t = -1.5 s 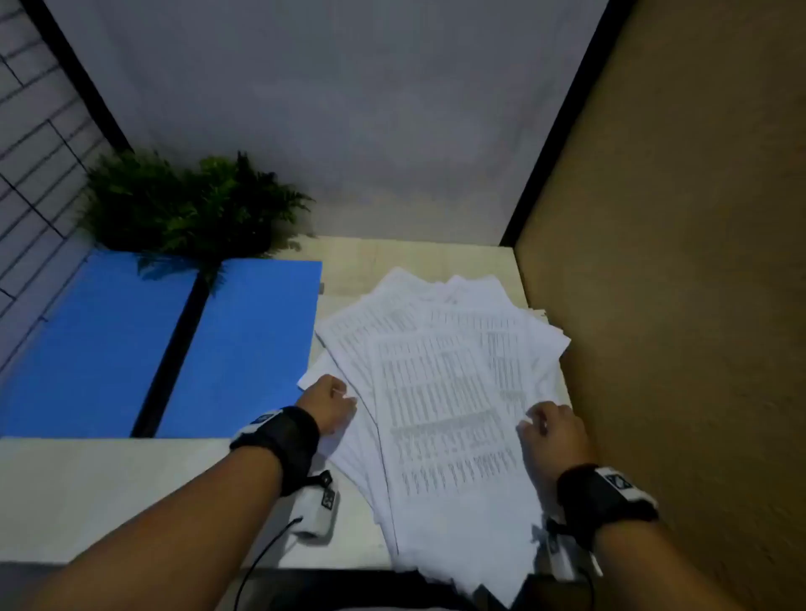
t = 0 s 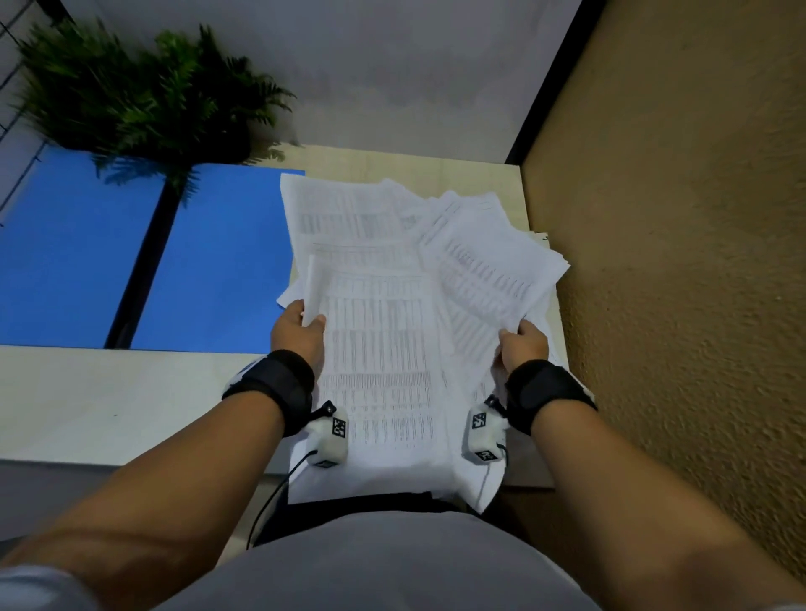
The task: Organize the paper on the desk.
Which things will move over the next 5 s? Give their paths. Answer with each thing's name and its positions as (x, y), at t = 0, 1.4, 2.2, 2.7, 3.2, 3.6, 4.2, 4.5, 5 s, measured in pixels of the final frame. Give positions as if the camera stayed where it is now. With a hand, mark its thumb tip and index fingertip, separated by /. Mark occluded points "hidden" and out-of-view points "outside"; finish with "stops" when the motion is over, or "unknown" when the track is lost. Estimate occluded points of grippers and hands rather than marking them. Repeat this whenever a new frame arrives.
stack of white printed papers: (397, 346) (393, 348) (411, 345) (411, 346) (445, 339) (449, 341) (445, 336) (464, 340) (448, 327)
left hand: (319, 314)/(317, 304) (333, 341)/(332, 326) (335, 333)/(335, 327) (341, 329)/(340, 328) (389, 326)/(390, 314) (351, 311)/(325, 295) (352, 296)/(359, 302) (379, 277)/(360, 290) (354, 412)/(361, 422)
right hand: (504, 334)/(496, 330) (509, 304)/(502, 306) (521, 332)/(513, 335) (497, 344)/(525, 344) (510, 339)/(495, 345) (499, 352)/(501, 334) (502, 351)/(505, 312) (521, 351)/(522, 345) (508, 327)/(511, 328)

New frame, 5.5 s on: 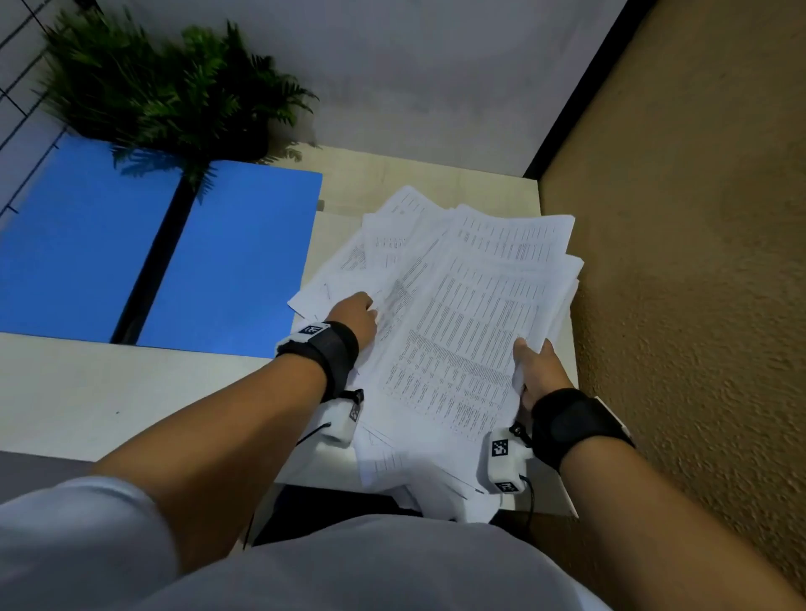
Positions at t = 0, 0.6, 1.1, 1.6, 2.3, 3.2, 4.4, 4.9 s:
stack of white printed papers: (460, 346) (458, 334) (421, 336) (383, 340) (393, 357) (411, 355) (402, 358) (382, 344)
left hand: (373, 309)/(366, 304) (367, 341)/(360, 350) (384, 346)/(371, 330) (322, 345)/(320, 332) (353, 370)/(346, 337) (340, 375)/(337, 354) (349, 321)/(328, 340) (322, 363)/(318, 340)
right hand: (517, 336)/(518, 330) (496, 354)/(506, 324) (463, 335)/(464, 327) (505, 343)/(516, 351) (603, 241)/(615, 209) (514, 343)/(530, 344) (459, 367)/(481, 359) (478, 353)/(491, 347)

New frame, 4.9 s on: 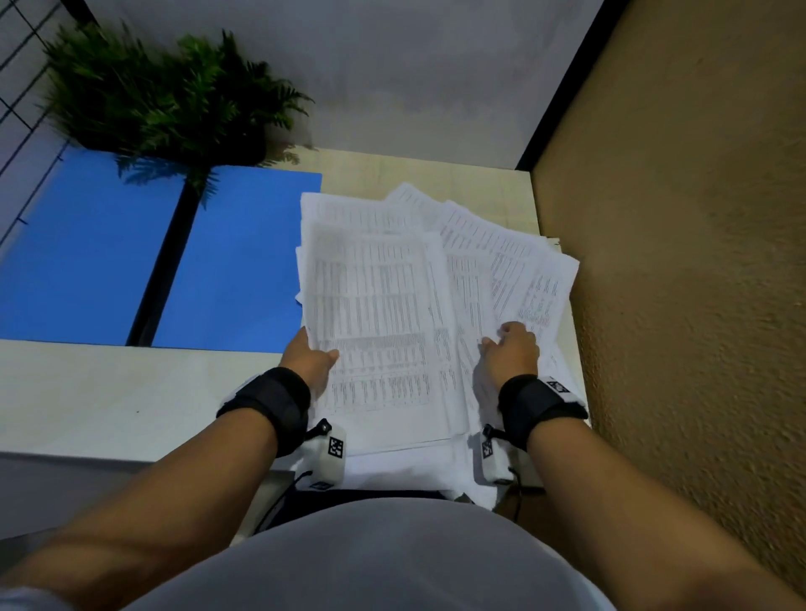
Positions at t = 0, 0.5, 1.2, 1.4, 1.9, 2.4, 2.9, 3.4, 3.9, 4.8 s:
stack of white printed papers: (390, 334) (407, 339) (427, 324) (419, 350) (411, 348) (396, 346) (391, 349) (403, 353) (414, 336) (406, 348)
left hand: (333, 354)/(328, 333) (339, 360)/(335, 341) (343, 317)/(336, 328) (345, 328)/(327, 330) (379, 336)/(354, 333) (340, 365)/(333, 335) (339, 360)/(332, 335) (355, 354)/(346, 327) (369, 353)/(348, 330) (366, 343)/(337, 342)
right hand: (483, 337)/(495, 331) (512, 333)/(512, 337) (527, 303)/(527, 294) (496, 345)/(494, 348) (480, 352)/(470, 336) (473, 319)/(475, 320) (577, 270)/(570, 276) (715, 235)/(703, 206) (495, 340)/(505, 320) (475, 369)/(460, 358)

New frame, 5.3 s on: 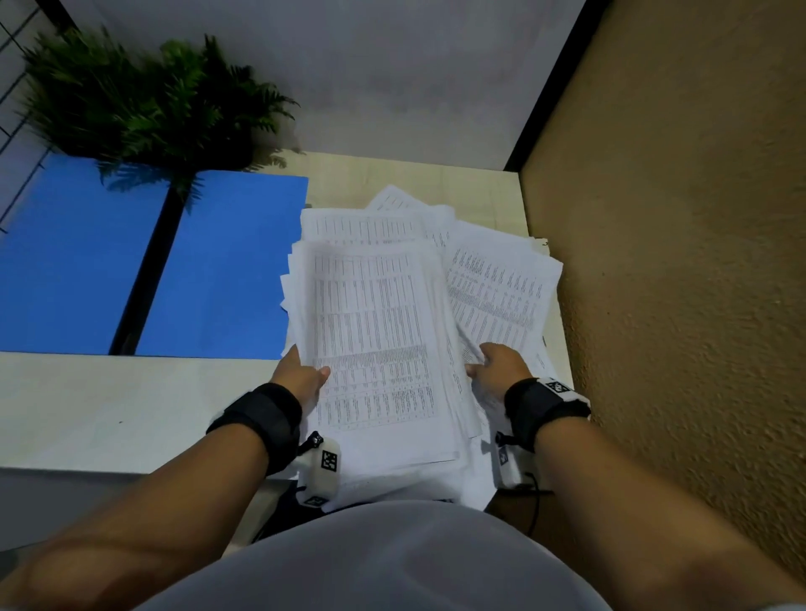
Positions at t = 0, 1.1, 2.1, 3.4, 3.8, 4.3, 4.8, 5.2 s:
stack of white printed papers: (384, 350) (402, 343) (385, 348) (397, 346) (391, 344) (400, 346) (388, 352) (392, 346)
left hand: (323, 372)/(317, 351) (324, 338)/(320, 346) (323, 375)/(319, 340) (334, 360)/(327, 350) (336, 363)/(319, 349) (335, 369)/(319, 354) (335, 366)/(317, 354) (335, 334)/(317, 341)
right hand: (471, 367)/(480, 369) (492, 290)/(487, 279) (454, 349)/(460, 351) (458, 351)/(456, 352) (438, 374)/(465, 384) (502, 348)/(504, 340) (602, 240)/(650, 199) (460, 349)/(461, 341)

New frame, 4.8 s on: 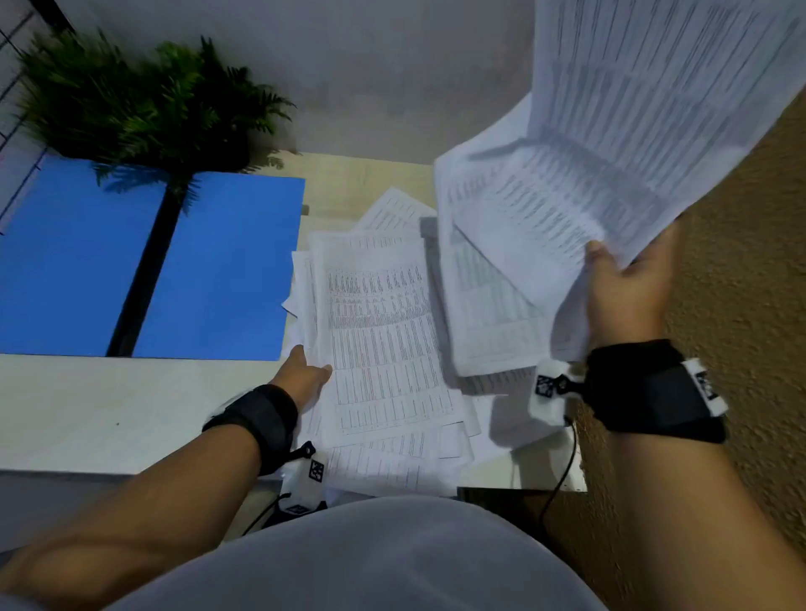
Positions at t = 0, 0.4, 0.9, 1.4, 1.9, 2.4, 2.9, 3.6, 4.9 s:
stack of white printed papers: (384, 353) (388, 346) (384, 355) (389, 356) (378, 358) (377, 361) (353, 334) (398, 304) (400, 349)
left hand: (331, 367)/(314, 355) (331, 335)/(313, 342) (332, 367)/(317, 348) (317, 374)/(312, 349) (321, 376)/(317, 349) (349, 349)/(329, 338) (296, 357)/(284, 336) (343, 289)/(331, 280) (337, 323)/(329, 340)
right hand: (595, 242)/(642, 201) (456, 350)/(457, 341) (425, 385)/(439, 360) (496, 361)/(507, 363) (648, 252)/(645, 255) (418, 383)/(429, 365) (447, 369)/(465, 349) (485, 375)/(482, 362) (506, 306)/(506, 309)

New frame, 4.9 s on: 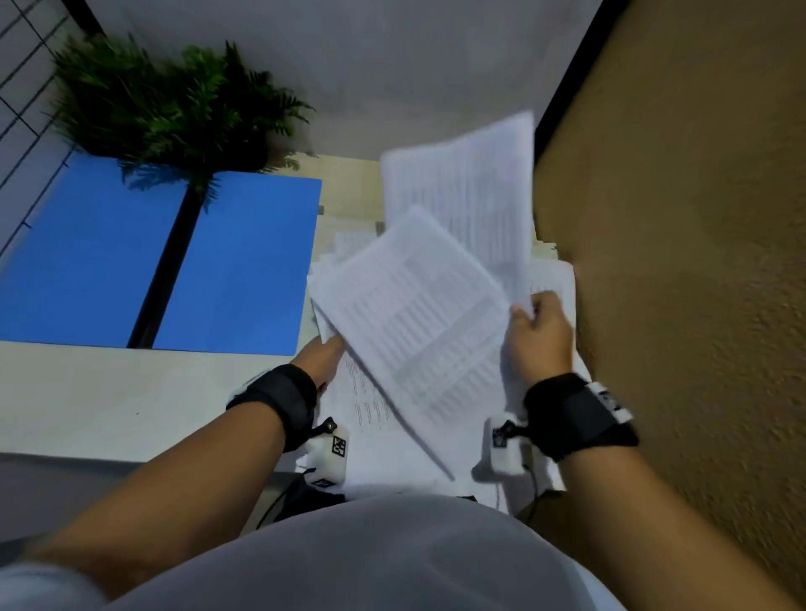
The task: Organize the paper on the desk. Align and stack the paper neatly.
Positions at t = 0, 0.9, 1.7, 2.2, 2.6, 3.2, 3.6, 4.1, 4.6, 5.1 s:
stack of white printed papers: (416, 346) (411, 360) (404, 363) (404, 363) (392, 359) (398, 353) (405, 357) (409, 353) (469, 209) (476, 208)
left hand: (353, 319)/(344, 337) (345, 347)/(339, 341) (330, 356)/(315, 345) (334, 357)/(321, 345) (343, 361)/(333, 342) (350, 355)/(329, 342) (333, 358)/(322, 347) (388, 359)/(360, 333) (413, 290)/(414, 257) (426, 268)/(408, 220)
right hand: (522, 305)/(522, 308) (515, 347)/(501, 344) (492, 385)/(558, 348) (494, 376)/(536, 352) (607, 265)/(616, 256) (458, 334)/(456, 339) (494, 346)/(492, 353) (487, 370)/(476, 354) (500, 296)/(509, 263) (492, 273)/(525, 243)

